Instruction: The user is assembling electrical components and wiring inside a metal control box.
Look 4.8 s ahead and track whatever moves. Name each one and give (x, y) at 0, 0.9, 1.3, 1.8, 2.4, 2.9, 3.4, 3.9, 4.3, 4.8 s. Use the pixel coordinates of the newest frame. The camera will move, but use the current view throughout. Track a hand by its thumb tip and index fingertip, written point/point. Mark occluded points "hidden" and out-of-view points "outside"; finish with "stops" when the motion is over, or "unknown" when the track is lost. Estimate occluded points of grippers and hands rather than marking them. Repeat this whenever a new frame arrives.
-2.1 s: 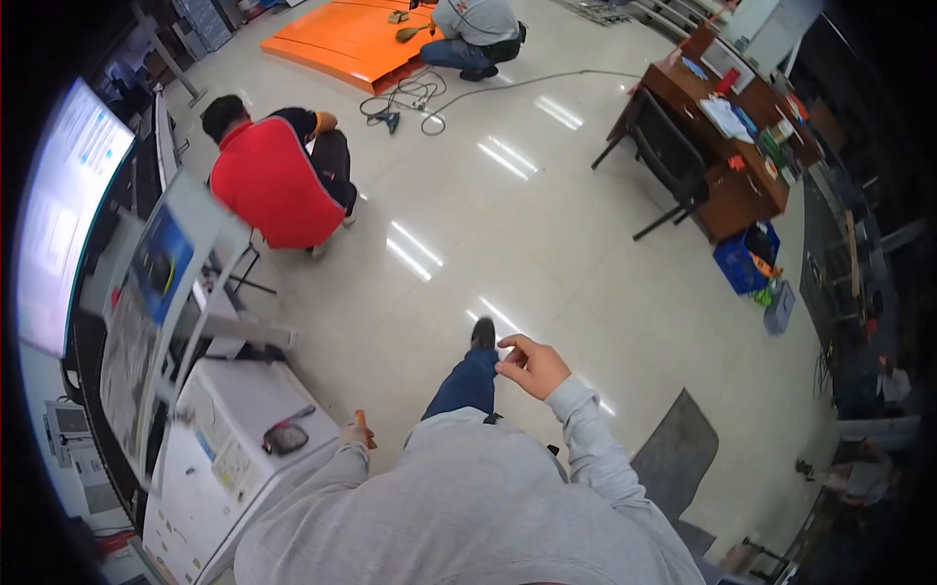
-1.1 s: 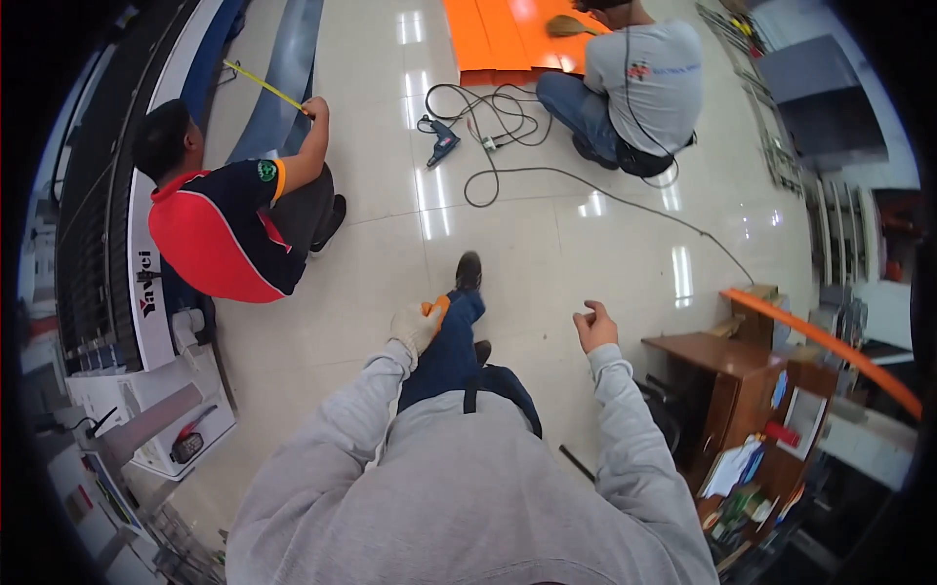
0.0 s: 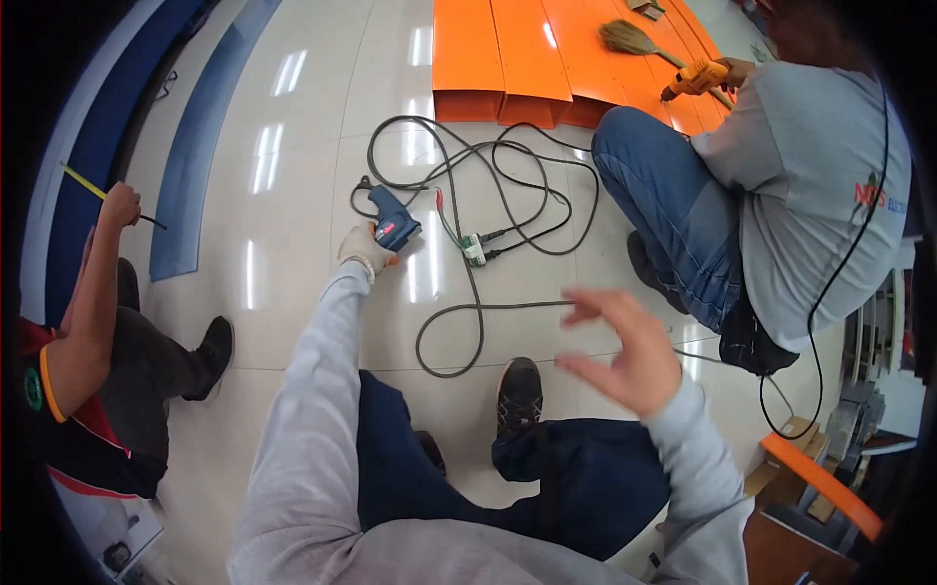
blue corded electric drill: (392, 224) (503, 289) (491, 303) (482, 307) (450, 316) (448, 348) (456, 371) stops
thin metal drill bit: hidden (422, 190) (411, 205) (406, 214) (378, 238) (395, 272) (402, 302) stops
left hand: (393, 258)/(383, 235) (469, 240)/(471, 201) (461, 266)/(463, 218) (448, 282)/(450, 228) (411, 276)/(415, 253) (425, 303)/(427, 294) (437, 321)/(440, 319) (442, 325)/(440, 320) (441, 322)/(437, 321) (435, 318)/(435, 325)
right hand: (569, 365)/(570, 295) (546, 291)/(531, 264) (534, 303)/(520, 280) (523, 302)/(509, 288) (497, 314)/(484, 304) (485, 347)/(477, 339) (488, 378)/(480, 364) (483, 385)/(477, 362) (485, 390)/(478, 369) (482, 391)/(477, 372)

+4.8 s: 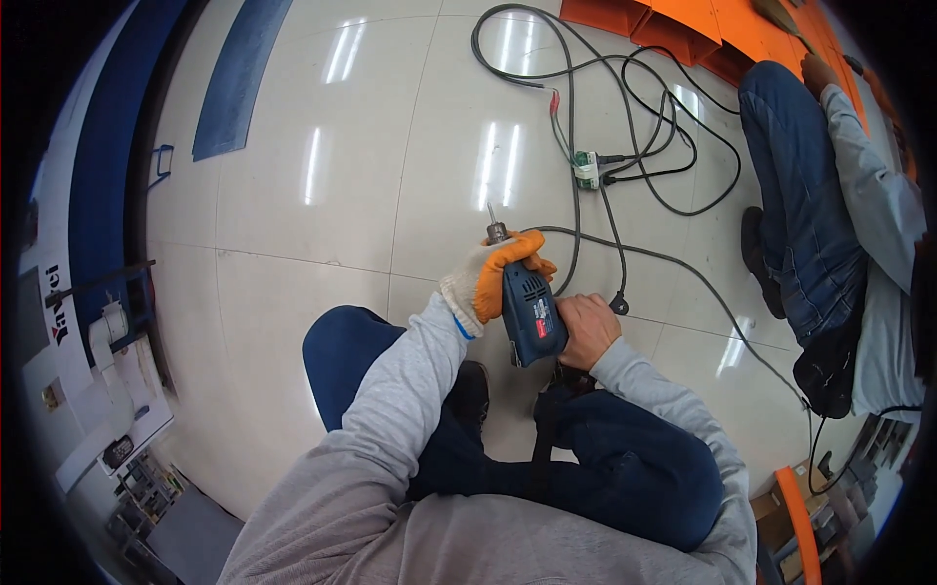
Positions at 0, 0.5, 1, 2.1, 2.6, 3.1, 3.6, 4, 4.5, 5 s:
blue corded electric drill: (531, 310) (530, 314) (529, 313) (529, 307) (495, 298) (478, 251) stops
green and white extension socket: (586, 170) (586, 170) (586, 170) (586, 170) (594, 210) (582, 199) (587, 189) (577, 186) (570, 180) (565, 185)
thin metal drill bit: (492, 212) (491, 216) (480, 220) (399, 228) stops
left hand: (530, 236)/(528, 245) (530, 237)/(530, 246) (526, 247)/(528, 256) (544, 251)/(543, 244) (510, 234)/(501, 240) (520, 220)/(501, 193) (546, 221)/(530, 198) (549, 212)/(531, 213) (535, 195)/(521, 189) (538, 192)/(530, 185)
right hand: (556, 332)/(557, 310) (553, 338)/(550, 308) (549, 352)/(545, 290) (640, 194)/(640, 178) (587, 215)/(594, 211) (580, 217)/(585, 219) (582, 211)/(587, 210) (574, 205)/(576, 199) (586, 198)/(587, 191) (576, 201)/(583, 205)

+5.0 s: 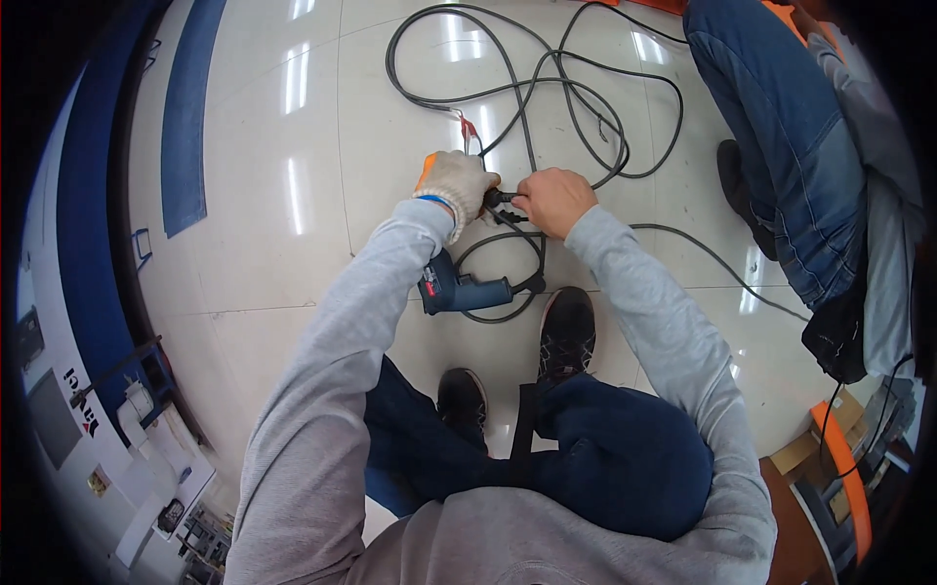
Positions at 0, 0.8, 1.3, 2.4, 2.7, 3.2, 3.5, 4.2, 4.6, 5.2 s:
blue corded electric drill: (444, 282) (444, 282) (444, 282) (419, 312) hidden hidden hidden hidden hidden hidden
green and white extension socket: (486, 202) (503, 230) (507, 236) (451, 298) stops
left hand: (483, 197)/(475, 190) (502, 229)/(495, 203) (505, 235)/(508, 213) (463, 244)/(453, 243) unknown
right hand: (523, 198)/(533, 199) (534, 219)/(549, 217) (539, 230)/(554, 229) (630, 125)/(634, 86) unknown

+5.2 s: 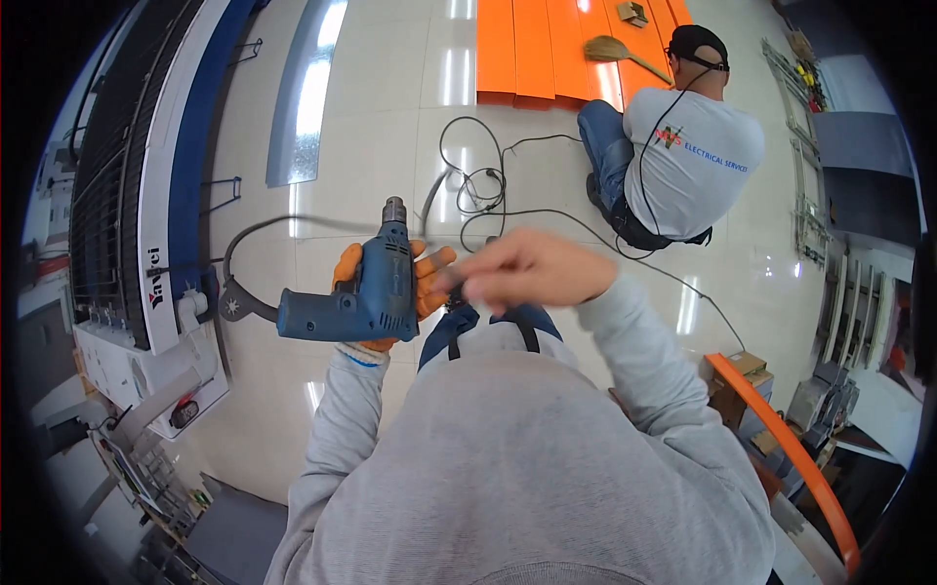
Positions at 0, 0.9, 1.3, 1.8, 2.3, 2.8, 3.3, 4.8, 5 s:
blue corded electric drill: (373, 292) (286, 336) (343, 333) (408, 262) (353, 318) (361, 379) (387, 464) outside outside
left hand: (351, 254)/(425, 240) (259, 325)/(312, 282) (322, 312)/(364, 302) (391, 234)/(438, 230) (321, 322)/(385, 275) (338, 372)/(358, 351) (370, 460)/(378, 443) outside outside
right hand: (474, 292)/(447, 292) (539, 167)/(525, 167) (506, 198)/(497, 199) (481, 294)/(471, 301) (453, 171)/(431, 181) (522, 185)/(522, 189) (414, 211)/(416, 215) (260, 555)/(264, 555) outside

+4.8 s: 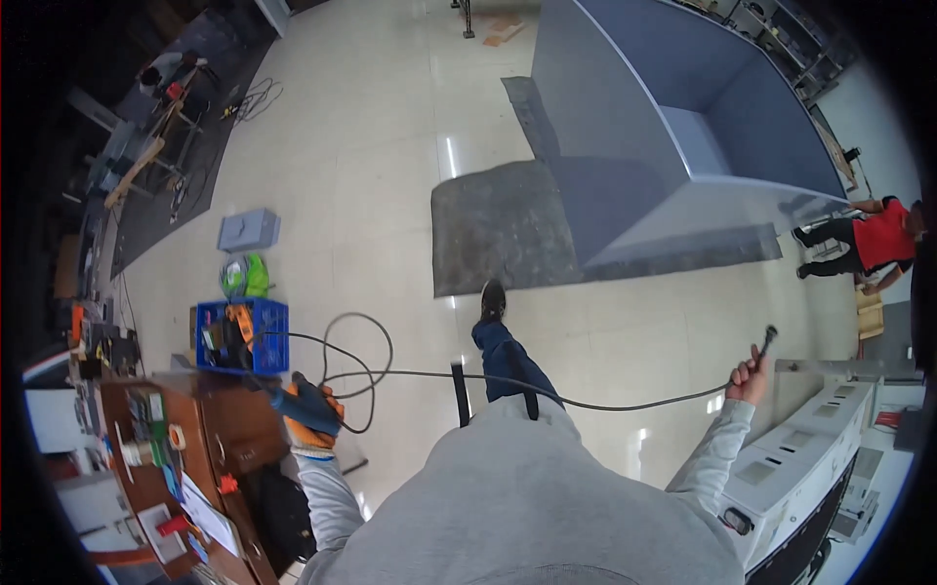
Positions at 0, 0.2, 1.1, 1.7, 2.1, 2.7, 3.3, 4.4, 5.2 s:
blue corded electric drill: (307, 407) (317, 318) (405, 16) outside outside outside (710, 8) (731, 22) (738, 19)
left hand: (289, 389)/(320, 387) (301, 297)/(329, 301) (405, 7)/(414, 15) outside outside outside (715, 9)/(713, 12) (733, 21)/(732, 24) (743, 22)/(742, 24)
right hand: (765, 359)/(758, 348) (663, 203)/(653, 203) outside outside outside outside (724, 33)/(721, 34) (759, 52)/(760, 55) (751, 32)/(751, 34)

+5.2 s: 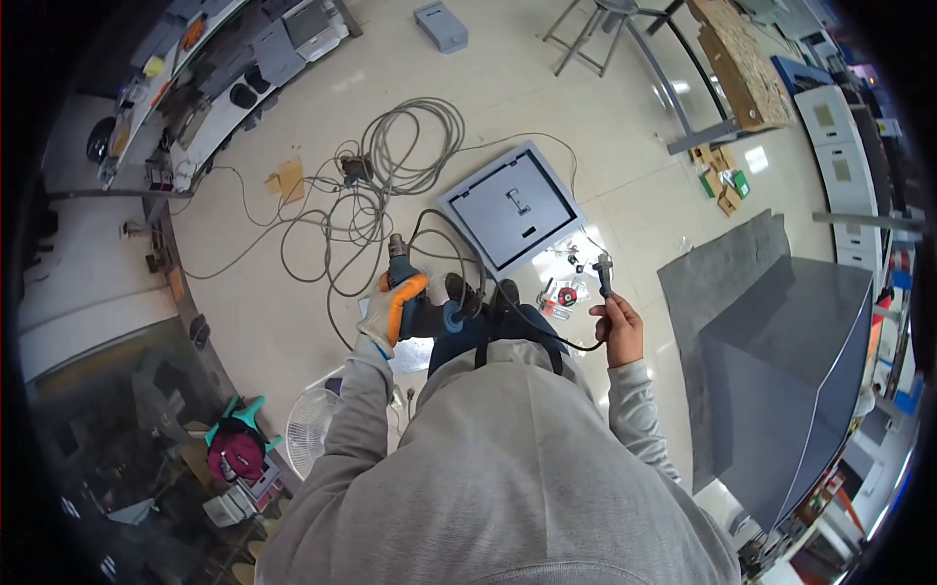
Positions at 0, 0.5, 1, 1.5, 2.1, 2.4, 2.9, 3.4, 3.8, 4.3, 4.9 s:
blue corded electric drill: (414, 304) (418, 317) (382, 305) (378, 219) (439, 223) (497, 272) (508, 301) (521, 296) (498, 249) (478, 230) (470, 222)
left hand: (418, 281)/(412, 274) (418, 293)/(413, 287) (381, 278)/(393, 283) (393, 196)/(399, 206) (460, 203)/(460, 209) (513, 259)/(510, 270) (520, 297)/(518, 299) (536, 292)/(531, 288) (511, 233)/(507, 239) (494, 208)/(491, 220) (482, 198)/(480, 211)
right hand: (612, 300)/(602, 293) (653, 303)/(646, 297) (694, 297)/(684, 295) (629, 372)/(635, 368) (609, 406)/(608, 403) (619, 367)/(619, 371) (605, 294)/(608, 297) (562, 313)/(562, 317) (464, 375)/(469, 368) (488, 331)/(498, 327) (506, 319)/(507, 321)

